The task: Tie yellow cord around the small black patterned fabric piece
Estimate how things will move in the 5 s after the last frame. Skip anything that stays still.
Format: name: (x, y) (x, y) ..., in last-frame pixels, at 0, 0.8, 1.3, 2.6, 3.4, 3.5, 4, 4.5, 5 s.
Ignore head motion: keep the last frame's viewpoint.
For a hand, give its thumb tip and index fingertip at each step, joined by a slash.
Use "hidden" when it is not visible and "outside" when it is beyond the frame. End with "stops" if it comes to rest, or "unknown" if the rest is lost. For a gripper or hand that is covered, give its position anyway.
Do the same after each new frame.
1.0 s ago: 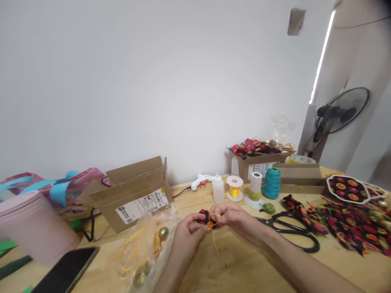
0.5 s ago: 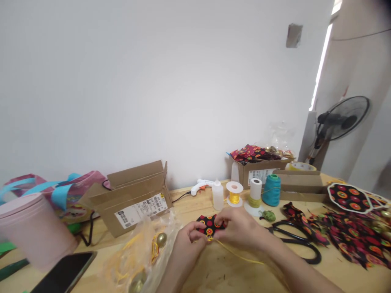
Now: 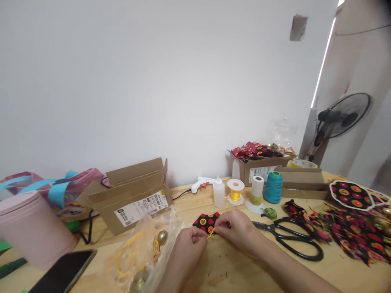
yellow cord: (211, 234) (210, 226) (210, 228) (214, 225) (213, 223) (213, 223) (209, 223) (210, 227) (210, 229)
left hand: (207, 237)/(210, 241) (211, 228)/(210, 231) (214, 228)/(213, 232) (214, 227)/(217, 228) (214, 227)/(212, 228) (213, 227)/(212, 228) (208, 224)/(207, 228) (211, 229)/(210, 231) (212, 227)/(211, 236)
right hand: (219, 228)/(216, 232) (215, 214)/(217, 218) (210, 219)/(211, 222) (215, 210)/(217, 216) (217, 208)/(218, 215) (216, 208)/(218, 214) (222, 213)/(228, 220) (214, 233)/(205, 225) (214, 231)/(212, 233)

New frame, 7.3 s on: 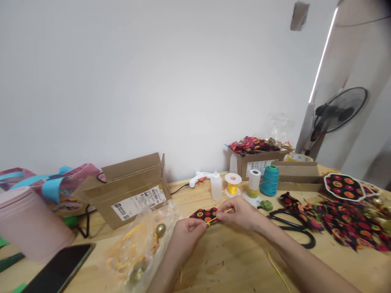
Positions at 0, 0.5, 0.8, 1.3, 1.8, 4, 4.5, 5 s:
small black patterned fabric piece: (205, 216) (208, 216) (212, 217) (214, 219) (216, 220) hidden hidden (208, 214)
left hand: (209, 223)/(209, 227) (208, 219)/(207, 223) (210, 219)/(211, 216) stops
right hand: (218, 214)/(218, 218) (215, 207)/(216, 212) (213, 205)/(215, 211) (214, 204)/(217, 209) (216, 203)/(217, 208) (212, 208)/(211, 210) (210, 208)/(213, 211) (216, 207)/(216, 213)

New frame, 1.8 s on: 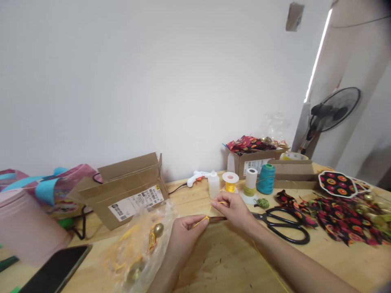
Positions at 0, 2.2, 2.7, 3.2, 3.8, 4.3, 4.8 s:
small black patterned fabric piece: (214, 219) hidden hidden (206, 213) (207, 215) (202, 211) (201, 210)
right hand: (213, 202)/(214, 207) (209, 207)/(209, 209) (208, 207)/(211, 210) (213, 206)/(214, 212) (213, 205)/(214, 213) (215, 201)/(213, 211) (219, 208)/(214, 212)

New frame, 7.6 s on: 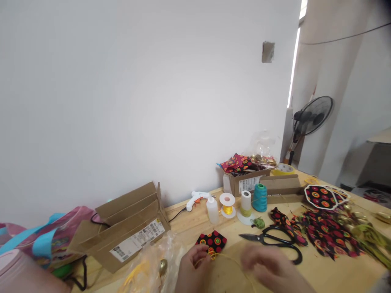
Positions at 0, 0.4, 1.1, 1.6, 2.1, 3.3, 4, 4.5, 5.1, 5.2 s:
yellow cord: (215, 256) (209, 251) (212, 250) (216, 248) (216, 247) (211, 247) stops
left hand: (212, 254)/(209, 247) (210, 254)/(210, 251) (211, 252)/(212, 256) (213, 252)/(215, 259) (214, 251)/(216, 250) stops

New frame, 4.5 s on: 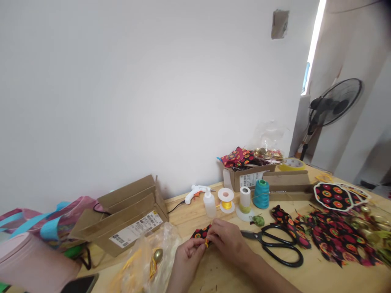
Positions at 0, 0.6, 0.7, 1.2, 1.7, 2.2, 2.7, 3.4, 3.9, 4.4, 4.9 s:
left hand: (206, 244)/(207, 244) (206, 245)/(209, 245) (206, 244)/(209, 245) (206, 245)/(207, 251) (206, 247)/(209, 252) (205, 244)/(208, 248) (205, 246)/(207, 251) (204, 248)/(207, 252) (202, 243)/(203, 251) (201, 245)/(200, 237) (205, 246)/(201, 238)
right hand: (209, 235)/(210, 239) (209, 239)/(209, 242) (208, 241)/(209, 243) (208, 238)/(209, 243) (210, 245)/(207, 247) (211, 238)/(210, 242) (212, 237)/(217, 242) (206, 255)/(196, 252) (206, 248)/(206, 251) (205, 245)/(204, 255) (204, 246)/(204, 249)

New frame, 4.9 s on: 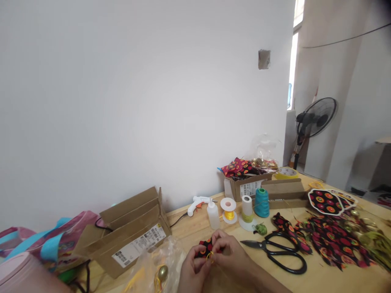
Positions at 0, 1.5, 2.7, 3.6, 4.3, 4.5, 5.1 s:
left hand: (213, 258)/(207, 251) (214, 260)/(215, 263) (209, 254)/(211, 253) (208, 255)/(210, 252) (210, 257)/(210, 260) (211, 259)/(213, 263) (212, 258)/(215, 259)
right hand: (212, 257)/(212, 260) (221, 234)/(225, 237) (225, 222)/(225, 230) (225, 223)/(227, 229) (213, 254)/(213, 256) (214, 255)/(213, 258) (216, 259)/(215, 264)

